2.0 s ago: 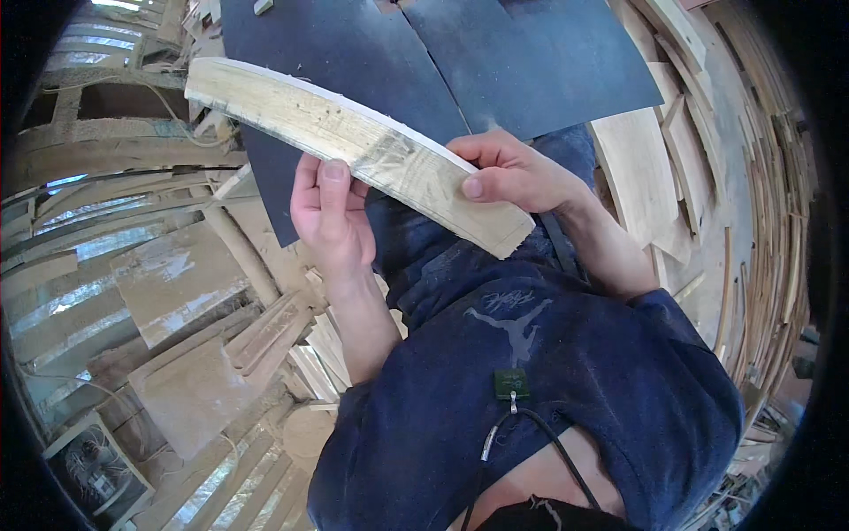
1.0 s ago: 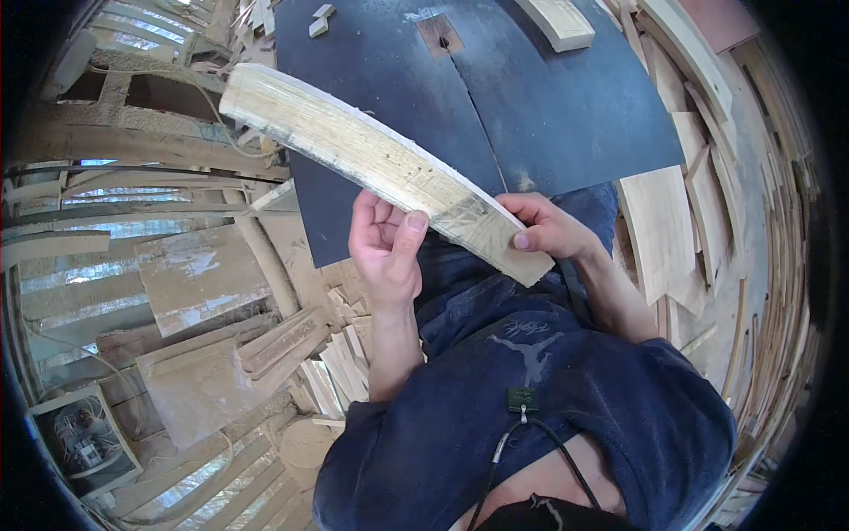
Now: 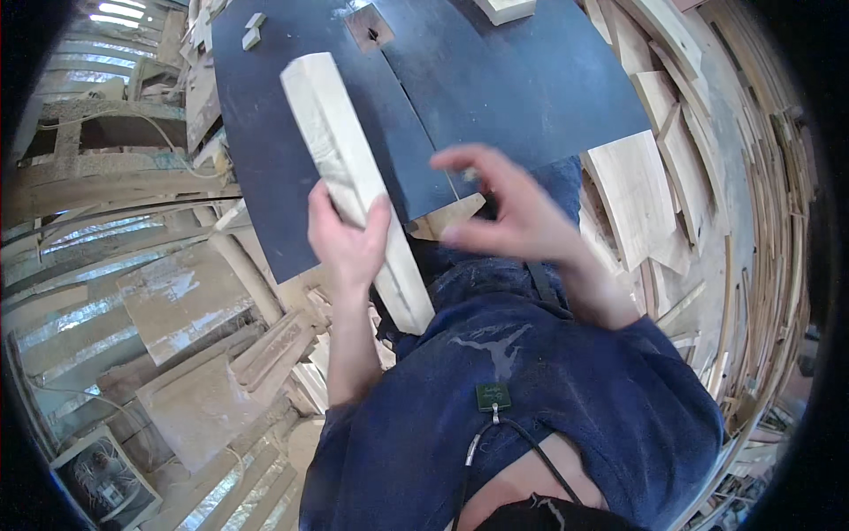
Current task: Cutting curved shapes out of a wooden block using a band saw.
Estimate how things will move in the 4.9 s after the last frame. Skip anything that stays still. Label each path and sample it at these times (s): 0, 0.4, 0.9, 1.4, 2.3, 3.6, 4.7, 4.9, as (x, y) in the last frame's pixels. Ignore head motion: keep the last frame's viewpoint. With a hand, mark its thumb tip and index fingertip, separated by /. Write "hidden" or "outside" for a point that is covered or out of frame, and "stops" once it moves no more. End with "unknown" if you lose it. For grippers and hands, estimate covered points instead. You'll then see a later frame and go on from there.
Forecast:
curved pale wooden block: (356, 186) (407, 154) (409, 136) (407, 126) (405, 122) (410, 112) stops
left hand: (383, 202)/(339, 180) (428, 141)/(358, 132) (450, 146)/(371, 117) (447, 140)/(370, 109) (445, 133)/(376, 100) (452, 125)/(372, 99) (434, 121)/(389, 87) (438, 119)/(391, 88)
right hand: (454, 238)/(442, 158) (439, 294)/(453, 196) (460, 270)/(470, 175) (457, 261)/(464, 167) (460, 252)/(461, 160) (477, 243)/(471, 150) unknown

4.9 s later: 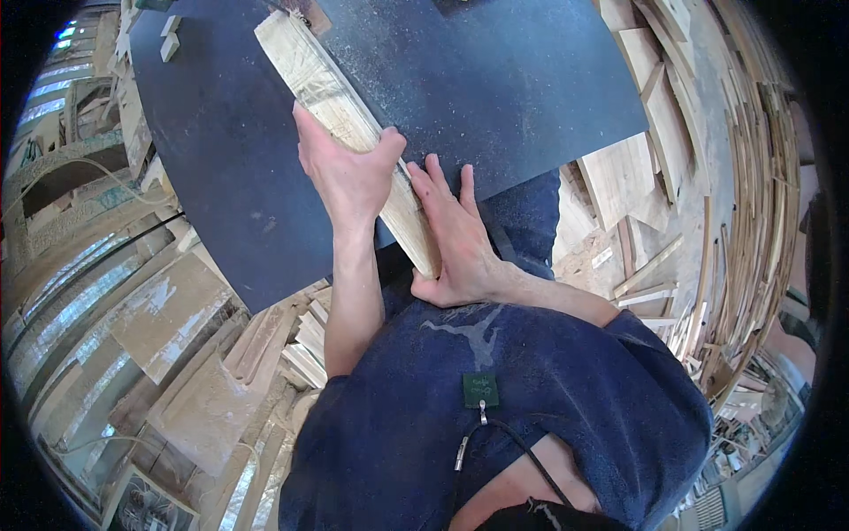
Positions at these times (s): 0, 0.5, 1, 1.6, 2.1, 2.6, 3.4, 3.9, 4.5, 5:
curved pale wooden block: (350, 125) (351, 129) (349, 122) (342, 113) (347, 113) (342, 109) (340, 110) (336, 99) (335, 94) (332, 89)
left hand: (390, 130)/(329, 97) (393, 133)/(331, 101) (388, 127)/(330, 96) (382, 120)/(326, 90) (386, 121)/(331, 91) (382, 117)/(329, 88) (378, 117)/(324, 82) (377, 109)/(323, 76) (373, 106)/(318, 68) (373, 99)/(318, 67)
right hand: (422, 269)/(418, 173) (420, 274)/(421, 179) (411, 268)/(414, 171) (406, 260)/(409, 163) (415, 260)/(416, 163) (403, 260)/(408, 162) (394, 262)/(402, 168) unknown

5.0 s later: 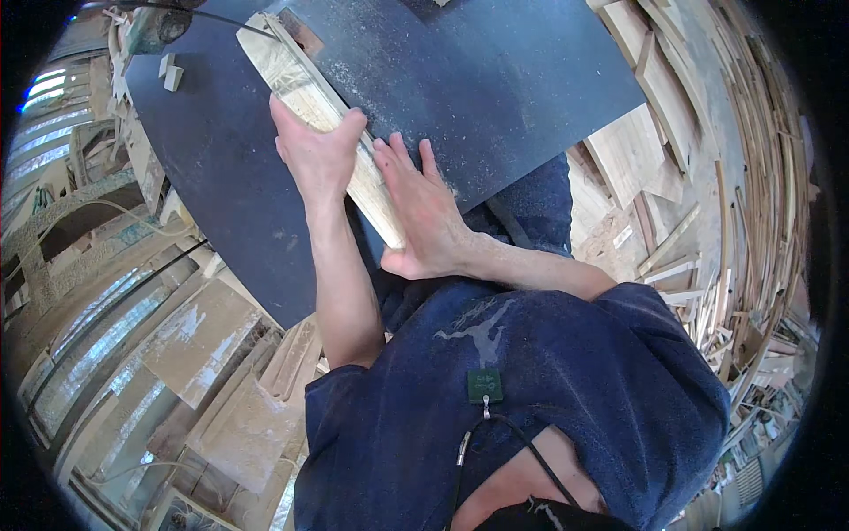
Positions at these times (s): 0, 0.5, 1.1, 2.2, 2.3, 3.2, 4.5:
curved pale wooden block: (317, 108) (315, 105) (317, 107) (306, 99) (310, 104) (299, 90) (287, 79)
left hand: (358, 110)/(302, 89) (355, 106)/(297, 84) (385, 152)/(318, 119) (374, 131)/(308, 99) (379, 138)/(311, 105) (355, 120)/(305, 93) (341, 103)/(294, 80)
right hand: (393, 251)/(386, 155) (388, 244)/(384, 149) (386, 246)/(395, 163) (377, 222)/(384, 143) (382, 231)/(390, 152) (366, 216)/(372, 134) (349, 197)/(358, 117)

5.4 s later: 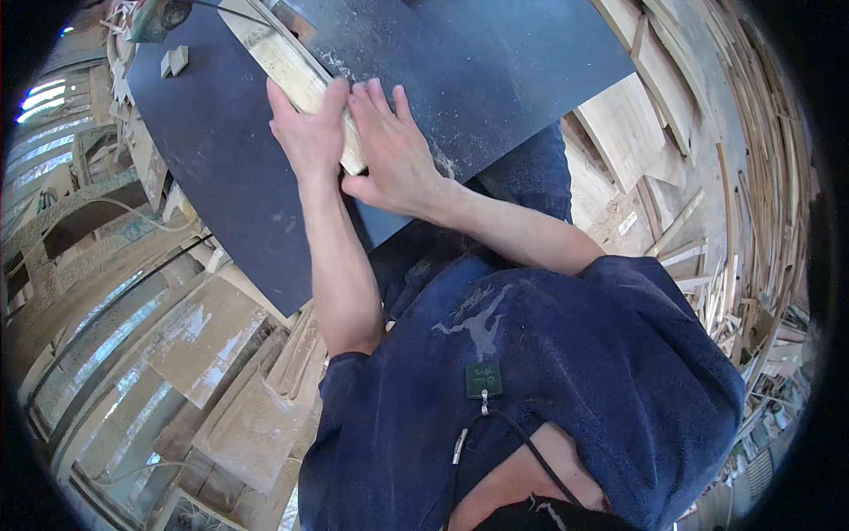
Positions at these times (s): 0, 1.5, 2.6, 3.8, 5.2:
curved pale wooden block: (287, 65) (279, 60) (271, 51) (266, 41) (264, 41)
left hand: (342, 84)/(294, 73) outside outside outside outside
right hand: (352, 176)/(357, 96) (337, 157)/(334, 79) (319, 144)/(324, 72) (310, 130)/(315, 57) (311, 131)/(326, 73)

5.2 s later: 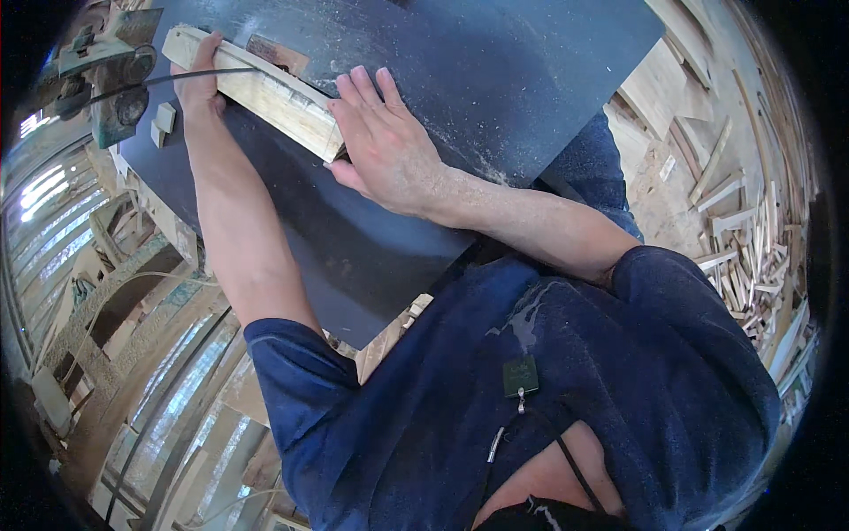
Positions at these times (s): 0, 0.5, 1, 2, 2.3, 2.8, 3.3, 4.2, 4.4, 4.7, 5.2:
curved pale wooden block: (249, 84) (245, 81) (239, 80) (242, 78) (240, 77) (237, 75) (234, 74) (237, 74) (238, 70) (236, 70) (231, 69)
left hand: (220, 35)/(201, 34) (216, 34)/(199, 34) (212, 33)/(197, 33) (211, 30)/(199, 29) (209, 30)/(198, 30) (208, 31)/(195, 31) (204, 27)/(193, 28) (219, 37)/(206, 39) stops

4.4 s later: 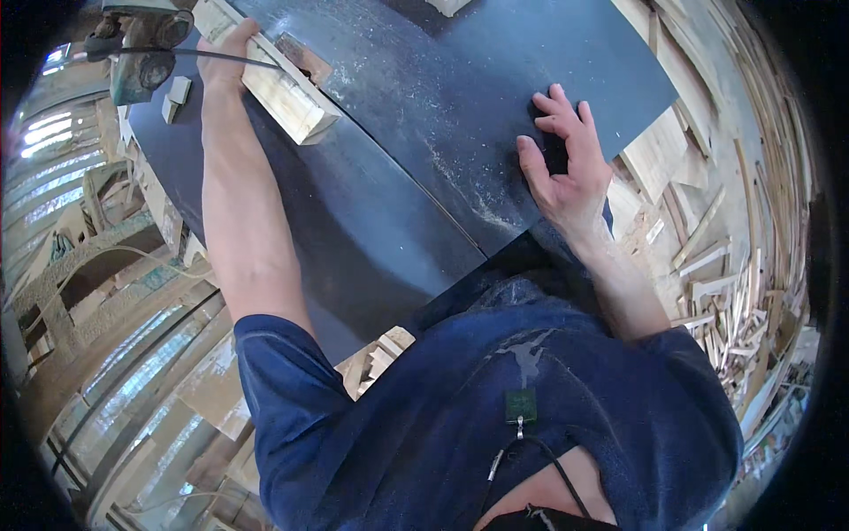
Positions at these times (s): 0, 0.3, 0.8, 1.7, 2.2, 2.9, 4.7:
left hand: (255, 22)/(242, 23) (248, 26)/(236, 28) (251, 23)/(236, 24) (248, 21)/(233, 25) (249, 18)/(231, 22) (245, 15)/(230, 18) (236, 26)/(219, 30)

